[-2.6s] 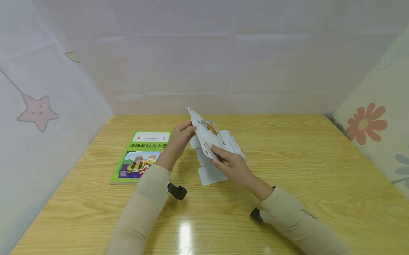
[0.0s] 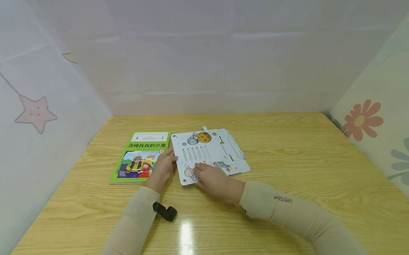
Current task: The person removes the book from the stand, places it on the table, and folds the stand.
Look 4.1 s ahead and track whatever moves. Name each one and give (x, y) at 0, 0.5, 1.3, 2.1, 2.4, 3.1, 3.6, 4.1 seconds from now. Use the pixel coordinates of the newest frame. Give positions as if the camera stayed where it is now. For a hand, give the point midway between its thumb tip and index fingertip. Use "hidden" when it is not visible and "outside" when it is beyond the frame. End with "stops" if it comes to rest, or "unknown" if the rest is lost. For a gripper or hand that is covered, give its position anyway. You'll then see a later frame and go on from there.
right hand: (198, 177) (199, 179) (233, 162) (245, 163) (245, 163) (241, 166) stops

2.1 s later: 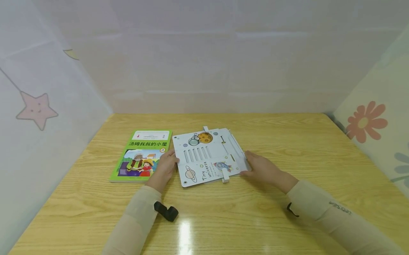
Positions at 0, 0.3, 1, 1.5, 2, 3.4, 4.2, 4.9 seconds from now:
right hand: (247, 164) (247, 163) (243, 167) (241, 167) (241, 168) (243, 178) (229, 175) (224, 178)

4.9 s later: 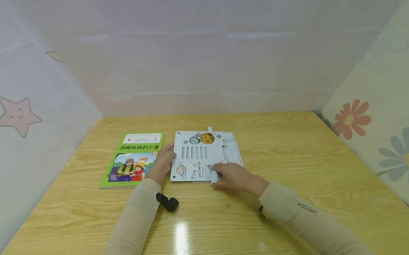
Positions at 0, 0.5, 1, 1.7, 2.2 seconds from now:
right hand: (216, 179) (218, 179) (218, 179) (219, 159) (218, 135)

